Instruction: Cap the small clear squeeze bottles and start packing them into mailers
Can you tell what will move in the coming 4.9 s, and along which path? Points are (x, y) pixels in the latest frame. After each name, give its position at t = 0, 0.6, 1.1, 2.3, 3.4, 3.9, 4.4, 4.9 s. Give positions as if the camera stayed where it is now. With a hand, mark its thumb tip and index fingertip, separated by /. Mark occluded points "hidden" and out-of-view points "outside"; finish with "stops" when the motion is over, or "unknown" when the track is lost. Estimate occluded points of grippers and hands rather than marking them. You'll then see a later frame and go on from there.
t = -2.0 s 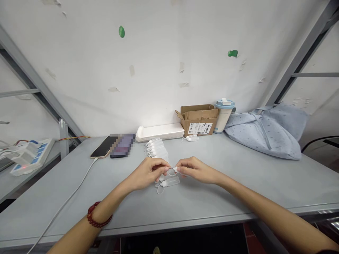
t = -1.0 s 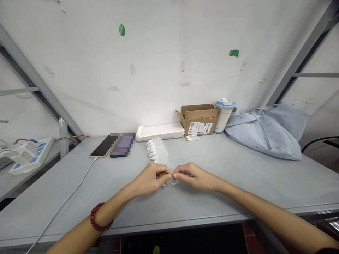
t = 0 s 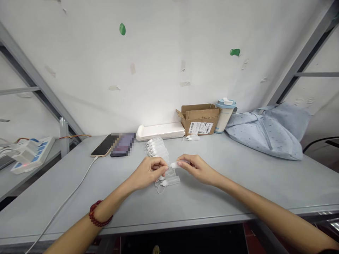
small clear squeeze bottle: (177, 164) (171, 173) (169, 176) stops
small clear squeeze bottle: (194, 138) (194, 138) (194, 138) (194, 138) (194, 141) (191, 144) (179, 156) (179, 155)
left hand: (169, 168)/(168, 173) (163, 179)/(158, 185) (158, 179)/(153, 187) (159, 172)/(151, 183) (161, 163)/(154, 174) (161, 159)/(154, 170) (164, 157)/(166, 160) (163, 158)/(162, 164)
right hand: (178, 163)/(177, 167) (175, 174)/(175, 171) (176, 184)/(180, 174) (176, 184)/(186, 179) (198, 144)/(196, 138) (193, 145)/(194, 145) (182, 156)/(179, 156) (183, 155)/(179, 156)

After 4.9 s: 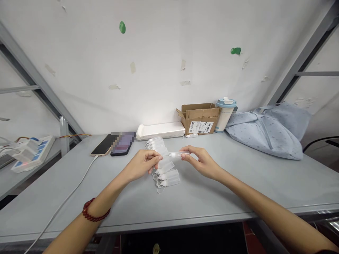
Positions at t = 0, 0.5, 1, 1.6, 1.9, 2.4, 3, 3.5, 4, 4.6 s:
small clear squeeze bottle: (179, 155) (178, 156) (178, 156) (178, 156) (178, 157) (177, 160) (177, 163) (178, 160) (175, 152) (157, 141)
left hand: (163, 157)/(162, 163) (165, 159)/(165, 166) (164, 158)/(165, 164) (164, 158)/(165, 165) (164, 159)/(165, 166) (168, 162)/(164, 172) (169, 164)/(167, 172) (168, 161)/(166, 168) (165, 155)/(163, 162) (151, 145)/(150, 147)
right hand: (183, 154)/(179, 155) (182, 156)/(177, 157) (182, 155)/(178, 157) (182, 156)/(179, 157) (182, 157)/(178, 159) (181, 159)/(177, 161) (180, 161)/(176, 163) (180, 158)/(176, 160) (183, 150)/(181, 151) (191, 145)/(191, 135)

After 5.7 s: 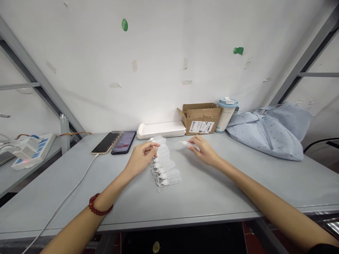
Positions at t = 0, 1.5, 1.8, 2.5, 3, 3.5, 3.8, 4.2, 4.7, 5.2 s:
small clear squeeze bottle: (189, 144) (180, 157) (180, 157) (180, 157) (178, 161) (180, 158) (180, 157) (180, 157) (178, 159) (176, 162)
left hand: (158, 148)/(160, 147) (167, 154)/(167, 164) (167, 154)/(167, 164) (167, 154)/(166, 165) (171, 159)/(169, 166) (168, 155)/(166, 166) (167, 155)/(167, 164) (168, 156)/(167, 164) (170, 158)/(167, 167) (172, 160)/(167, 169)
right hand: (189, 146)/(187, 145) (181, 157)/(176, 158) (182, 156)/(176, 158) (181, 157)/(177, 158) (179, 161)/(175, 164) (181, 157)/(178, 161) (183, 157)/(179, 161) (182, 157)/(179, 161) (180, 158)/(176, 162) (179, 161)/(174, 165)

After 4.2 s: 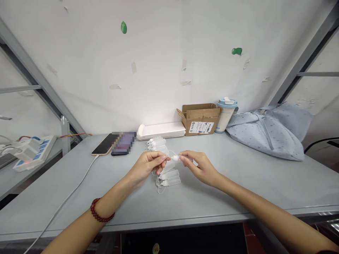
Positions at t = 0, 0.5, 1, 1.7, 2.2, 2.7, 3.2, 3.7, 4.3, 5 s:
small clear squeeze bottle: (179, 158) (177, 160) (176, 162) (178, 159) (176, 163) (159, 142) stops
left hand: (167, 156)/(167, 165) (169, 159)/(166, 168) (171, 161)/(167, 170) (168, 157)/(166, 163) (170, 163)/(167, 168) (153, 145)/(150, 150) (154, 147)/(151, 151) (151, 146)/(149, 151) (149, 143)/(149, 150) (143, 136)/(145, 144)
right hand: (182, 158)/(178, 161) (180, 159)/(175, 162) (178, 162)/(173, 165) (179, 158)/(174, 161) (178, 162)/(173, 165) (183, 153)/(178, 149) (182, 155)/(177, 150) (181, 155)/(177, 152) (174, 132)/(172, 132) (180, 137)/(175, 140)

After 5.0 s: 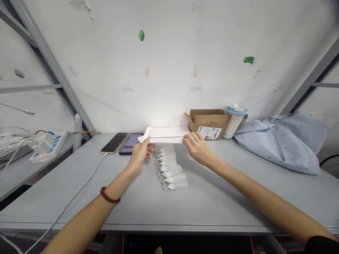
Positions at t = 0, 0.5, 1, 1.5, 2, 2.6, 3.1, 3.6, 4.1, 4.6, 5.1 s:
small clear squeeze bottle: (167, 142) (167, 142) (167, 142) (167, 142) (167, 142) (167, 142) (167, 142) (167, 142) (165, 143) (166, 142) (176, 154)
small clear squeeze bottle: (165, 146) (165, 146) (165, 146) (165, 146) (165, 146) (167, 145) (178, 151) hidden hidden hidden hidden
white bubble mailer: (167, 134) (186, 140) (204, 159) (209, 153) (210, 154) (211, 154) (207, 155) (209, 153) (210, 153) (211, 154) (207, 156)
left hand: (152, 138)/(153, 145) (164, 152)/(163, 155) (178, 164)/(172, 171) (161, 146)/(160, 154) (159, 150)/(155, 150) (161, 147)/(159, 149) (170, 155)/(172, 155) (163, 148)/(166, 147) (158, 149)/(157, 150) (159, 146)/(157, 149) (172, 156)/(171, 158)
right hand: (188, 141)/(183, 143) (198, 149)/(192, 143) (190, 171)/(185, 146) (197, 158)/(192, 140) (197, 155)/(191, 143) (197, 155)/(193, 142) (194, 156)/(189, 144) (195, 154)/(192, 142) (196, 152)/(193, 141) (195, 154)/(192, 143) (193, 158)/(187, 146)

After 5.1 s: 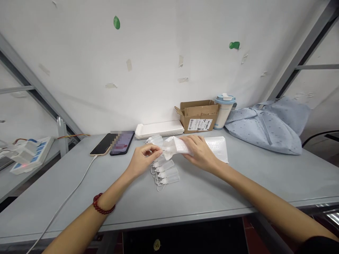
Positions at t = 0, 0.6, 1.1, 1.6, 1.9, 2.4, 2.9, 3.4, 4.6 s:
small clear squeeze bottle: (168, 172) (168, 172) (169, 173) (165, 152) (166, 153) (165, 149) (167, 156) hidden hidden
white bubble mailer: (196, 148) (200, 144) (200, 144) (199, 144) (199, 145) (197, 147) (195, 151) (189, 156) (186, 146)
left hand: (162, 151)/(162, 154) (159, 170)/(157, 174) (158, 180)/(156, 182) (156, 157)/(152, 162) (157, 153)/(153, 159) (155, 148)/(154, 152) (166, 156)/(161, 149) (172, 164)/(169, 161) (184, 151)/(181, 143)
right hand: (185, 151)/(178, 140) (189, 144)/(184, 135) (188, 145)/(184, 136) (187, 146)/(183, 136) (187, 150)/(180, 141) (186, 152)/(180, 141) (181, 160)/(173, 150) (177, 162)/(171, 146) (185, 150)/(179, 134)

